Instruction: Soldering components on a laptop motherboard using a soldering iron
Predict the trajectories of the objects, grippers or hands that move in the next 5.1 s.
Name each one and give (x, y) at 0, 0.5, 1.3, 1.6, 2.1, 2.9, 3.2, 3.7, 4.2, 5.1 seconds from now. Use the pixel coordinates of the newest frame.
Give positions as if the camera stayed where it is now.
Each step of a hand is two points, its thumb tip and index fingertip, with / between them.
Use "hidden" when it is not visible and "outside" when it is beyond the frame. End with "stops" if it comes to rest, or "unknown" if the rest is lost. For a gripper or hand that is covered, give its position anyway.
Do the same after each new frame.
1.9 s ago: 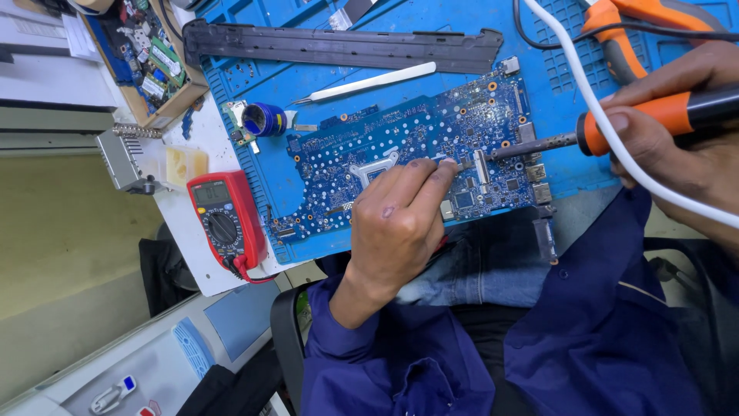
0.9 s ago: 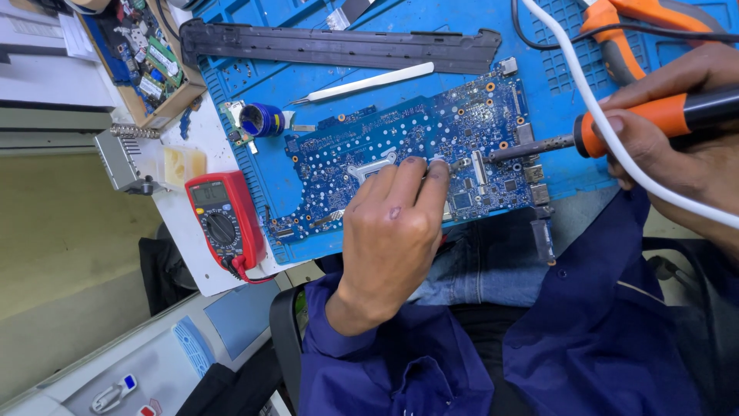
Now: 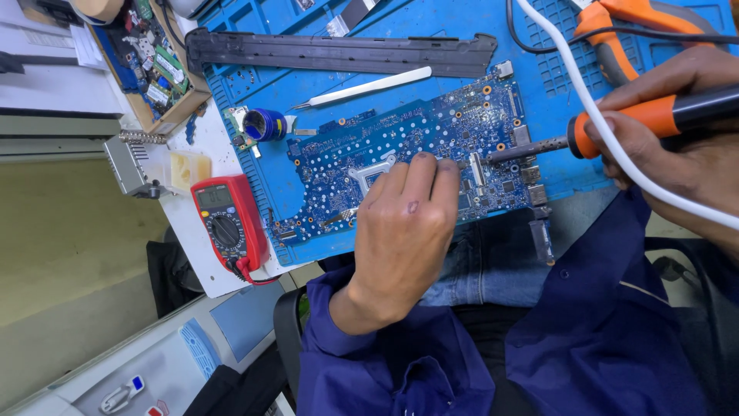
orange and black soldering iron: (621, 126) (620, 121) (618, 110) (617, 108) (616, 108) (615, 113) (613, 110) (621, 109) (618, 112) (616, 113)
left hand: (432, 170)/(441, 176) (438, 164)/(449, 163) (435, 166)/(449, 163) (431, 167)/(447, 164) (434, 165)/(451, 161) (420, 174)/(445, 165) (421, 172)/(443, 165) (421, 172)/(439, 163) (420, 179)/(434, 195) (420, 177)/(440, 189)
right hand: (587, 107)/(596, 135) (580, 107)/(586, 114) (576, 104)/(584, 102) (593, 116)/(583, 106) (611, 120)/(595, 107) (577, 95)/(579, 107) (580, 91)/(598, 90) (577, 98)/(578, 101) (587, 98)/(591, 96) (581, 99)/(581, 101)

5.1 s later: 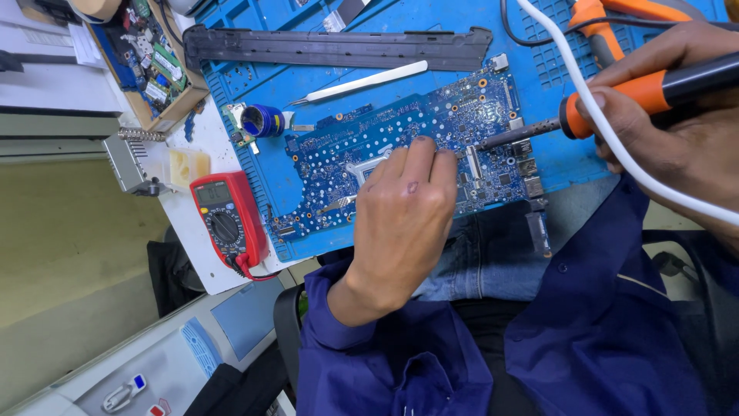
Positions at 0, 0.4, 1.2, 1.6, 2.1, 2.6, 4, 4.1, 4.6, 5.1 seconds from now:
thin metal scraper tool: (391, 183) (392, 178) (391, 178) (394, 186) (400, 197) (394, 190) (387, 178) (387, 178) (389, 184) (389, 184)
left hand: (418, 169)/(438, 181) (423, 167)/(435, 175) (434, 164)/(444, 166) (426, 172)/(443, 169) (423, 169)/(444, 162) (437, 163)/(441, 164) (423, 153)/(436, 157) (425, 156)/(434, 161) (422, 159)/(434, 170) (435, 159)/(443, 158)
right hand: (577, 88)/(578, 92) (579, 85)/(587, 82) (575, 86)/(575, 90) (571, 87)/(572, 96) (574, 87)/(591, 77) (577, 86)/(590, 77) (575, 90)/(593, 82) (574, 89)/(594, 82) (574, 89)/(591, 81) (574, 90)/(591, 76)

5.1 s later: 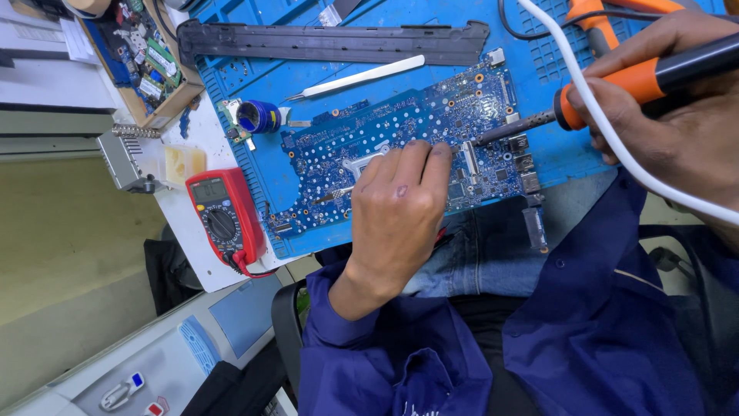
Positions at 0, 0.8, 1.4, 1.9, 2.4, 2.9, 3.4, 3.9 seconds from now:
orange and black soldering iron: (607, 92) (608, 90) (619, 90) (646, 88) (641, 165) (499, 53) (469, 21) (459, 35)
left hand: (434, 152)/(441, 150) (435, 157)/(447, 153) (438, 154)/(446, 152) (435, 148)/(440, 152) (426, 147)/(426, 147) (405, 148)/(419, 148) (403, 145)/(417, 151) (403, 143)/(410, 144)
right hand: (574, 81)/(591, 68) (575, 77)/(591, 70) (588, 73)/(595, 72) (629, 69)/(621, 59) (614, 199)/(601, 141) (475, 92)/(467, 47) (451, 40)/(450, 45) (438, 53)/(446, 58)

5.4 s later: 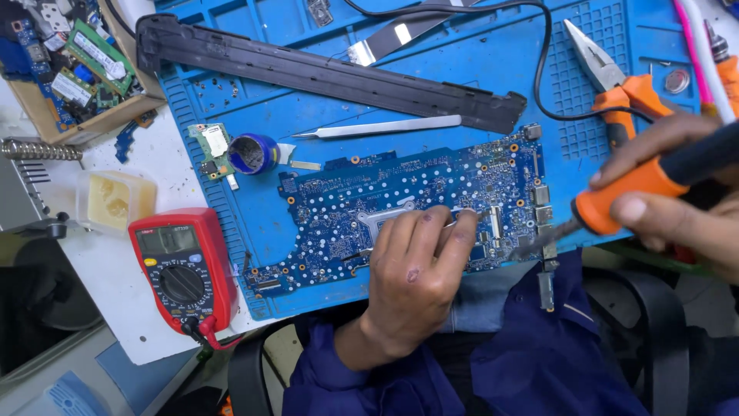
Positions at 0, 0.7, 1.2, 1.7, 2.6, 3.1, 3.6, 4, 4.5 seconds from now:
orange and black soldering iron: (632, 192) (668, 234) (632, 220) (624, 221) (623, 226) (615, 226) (609, 235) (605, 236) (607, 242)
thin metal scraper tool: (417, 238) (422, 233) (420, 229) (417, 226) (419, 222) (421, 220) (427, 210) stops
left hand: (456, 215)/(468, 213) (450, 223)/(472, 213) (450, 217)/(472, 206) (446, 214)/(472, 205) (435, 215)/(470, 202) (438, 213)/(468, 201) (443, 206)/(473, 195) stops
right hand: (611, 196)/(598, 178) (686, 242)/(659, 214) (638, 217)/(624, 195) (636, 220)/(617, 199) (643, 226)/(622, 203) (629, 230)/(612, 201) (625, 238)/(605, 209) (617, 236)/(602, 209) (619, 235)/(601, 218)

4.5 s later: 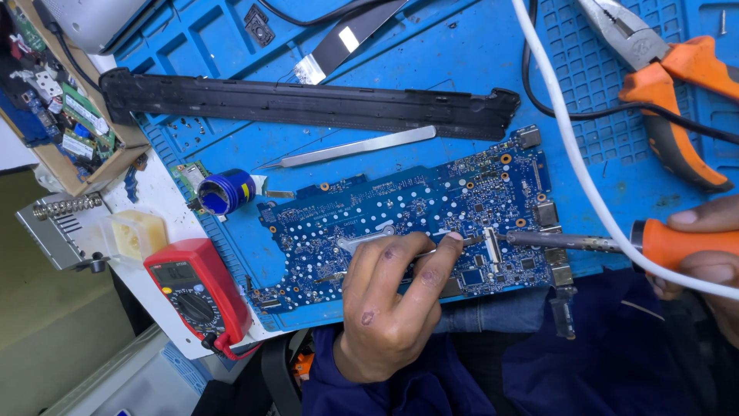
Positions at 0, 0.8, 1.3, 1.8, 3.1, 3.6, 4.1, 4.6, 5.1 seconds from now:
left hand: (421, 247)/(455, 238) (421, 243)/(455, 238) (430, 241)/(459, 237) (428, 242)/(455, 238) (428, 240)/(458, 236) (432, 241)/(456, 235) (439, 246)/(454, 237) (446, 242)/(456, 237) (452, 247)/(456, 239)
right hand: (693, 243)/(672, 214) (684, 237)/(659, 233) (675, 243)/(675, 208) (679, 252)/(670, 207) (684, 254)/(676, 210) (688, 252)/(672, 225) (671, 246)/(664, 208) (680, 250)/(667, 216) (669, 241)/(666, 206)

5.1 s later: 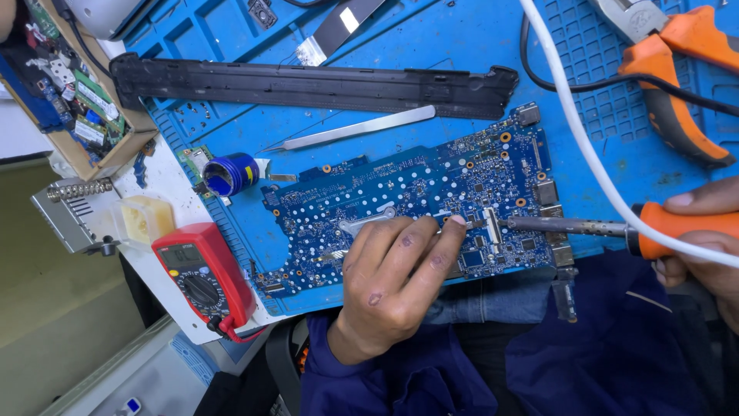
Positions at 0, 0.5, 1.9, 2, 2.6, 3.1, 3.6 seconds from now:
right hand: (677, 230)/(675, 195) (670, 236)/(665, 196) (672, 233)/(668, 194) (671, 233)/(666, 196) (668, 235)/(663, 194) (672, 238)/(665, 198) (662, 237)/(661, 198)

